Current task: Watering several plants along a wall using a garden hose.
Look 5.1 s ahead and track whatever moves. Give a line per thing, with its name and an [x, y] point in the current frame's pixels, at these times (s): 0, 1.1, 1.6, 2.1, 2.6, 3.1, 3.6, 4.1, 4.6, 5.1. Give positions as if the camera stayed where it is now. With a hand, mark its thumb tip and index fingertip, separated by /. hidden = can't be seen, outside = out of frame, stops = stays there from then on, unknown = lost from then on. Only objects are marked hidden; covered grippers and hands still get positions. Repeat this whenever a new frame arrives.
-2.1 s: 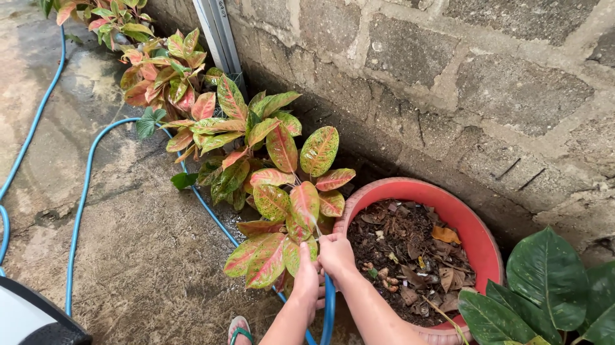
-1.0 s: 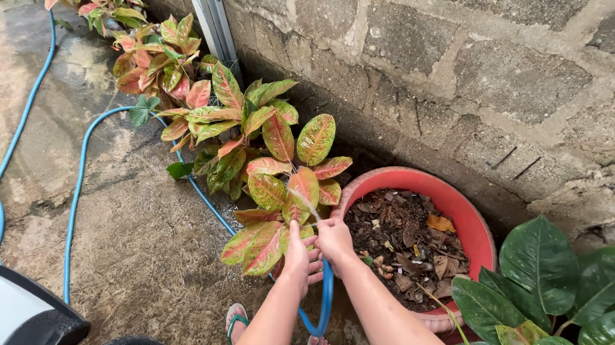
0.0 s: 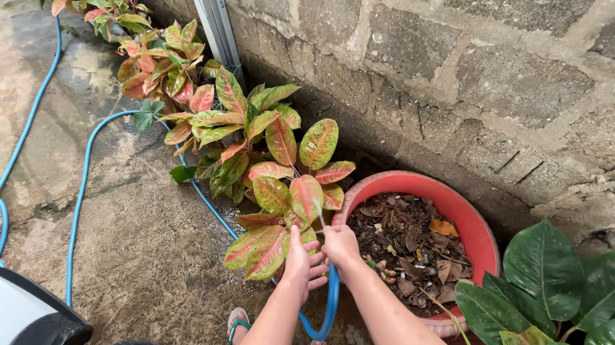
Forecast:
blue garden hose: [333, 283] [332, 286] [332, 286] [333, 286] [328, 273] [326, 255] [319, 259] [361, 294] [372, 305] [378, 324]
left hand: [295, 227]/[317, 243] [293, 231]/[316, 247] [294, 231]/[315, 247] [297, 232]/[317, 248] [294, 225]/[323, 239] [301, 238]/[335, 258] [297, 258]/[324, 275] [335, 271]/[360, 263] [346, 287]/[381, 316] [336, 285]/[365, 293]
right hand: [326, 227]/[328, 231] [320, 232]/[319, 236] [323, 228]/[323, 232] [325, 231]/[325, 236] [318, 217]/[317, 222] [316, 205]/[313, 213] [308, 213]/[305, 217] [326, 247]/[329, 256] [343, 256]/[348, 266] [353, 264]/[350, 266]

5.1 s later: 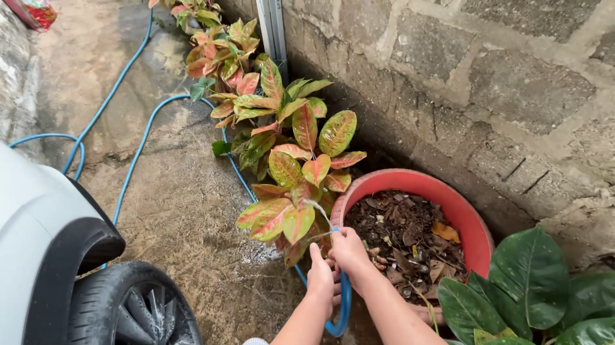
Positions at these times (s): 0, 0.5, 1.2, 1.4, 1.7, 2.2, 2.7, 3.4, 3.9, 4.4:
right hand: [334, 230]/[332, 234] [335, 236]/[332, 238] [337, 236]/[334, 239] [338, 236]/[336, 236] [348, 231]/[347, 231] [345, 228]/[343, 229] stops

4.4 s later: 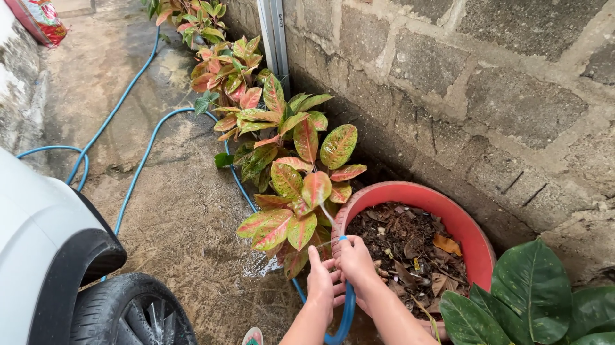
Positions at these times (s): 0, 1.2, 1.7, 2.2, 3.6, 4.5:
blue garden hose: [350, 297] [351, 296] [349, 299] [346, 299] [337, 294] [336, 296]
left hand: [311, 247]/[341, 262] [313, 246]/[335, 259] [312, 247]/[339, 260] [311, 247]/[341, 263] [306, 244]/[335, 260] [305, 240]/[332, 248]
right hand: [344, 239]/[342, 240] [342, 238]/[340, 240] [341, 241]/[338, 243] [338, 241]/[335, 242] [326, 230]/[326, 227] [325, 229]/[326, 226]

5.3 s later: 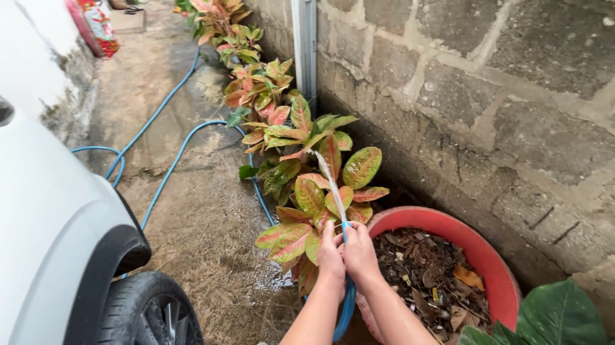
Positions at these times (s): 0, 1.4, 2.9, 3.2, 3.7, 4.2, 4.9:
blue garden hose: [350, 293] [352, 314] [357, 329] [358, 327] [363, 298] [381, 293] [381, 302]
left hand: [329, 223]/[354, 232] [325, 240]/[354, 251] [335, 264]/[356, 278] [335, 263]/[356, 278] [343, 270]/[374, 297] [381, 279]/[382, 328] [384, 309]/outside
right hand: [348, 227]/[343, 227] [349, 244]/[345, 244] [364, 267]/[357, 269] [365, 267]/[357, 269] [372, 245]/[367, 254] [380, 230]/[378, 238] [382, 251]/[377, 254]

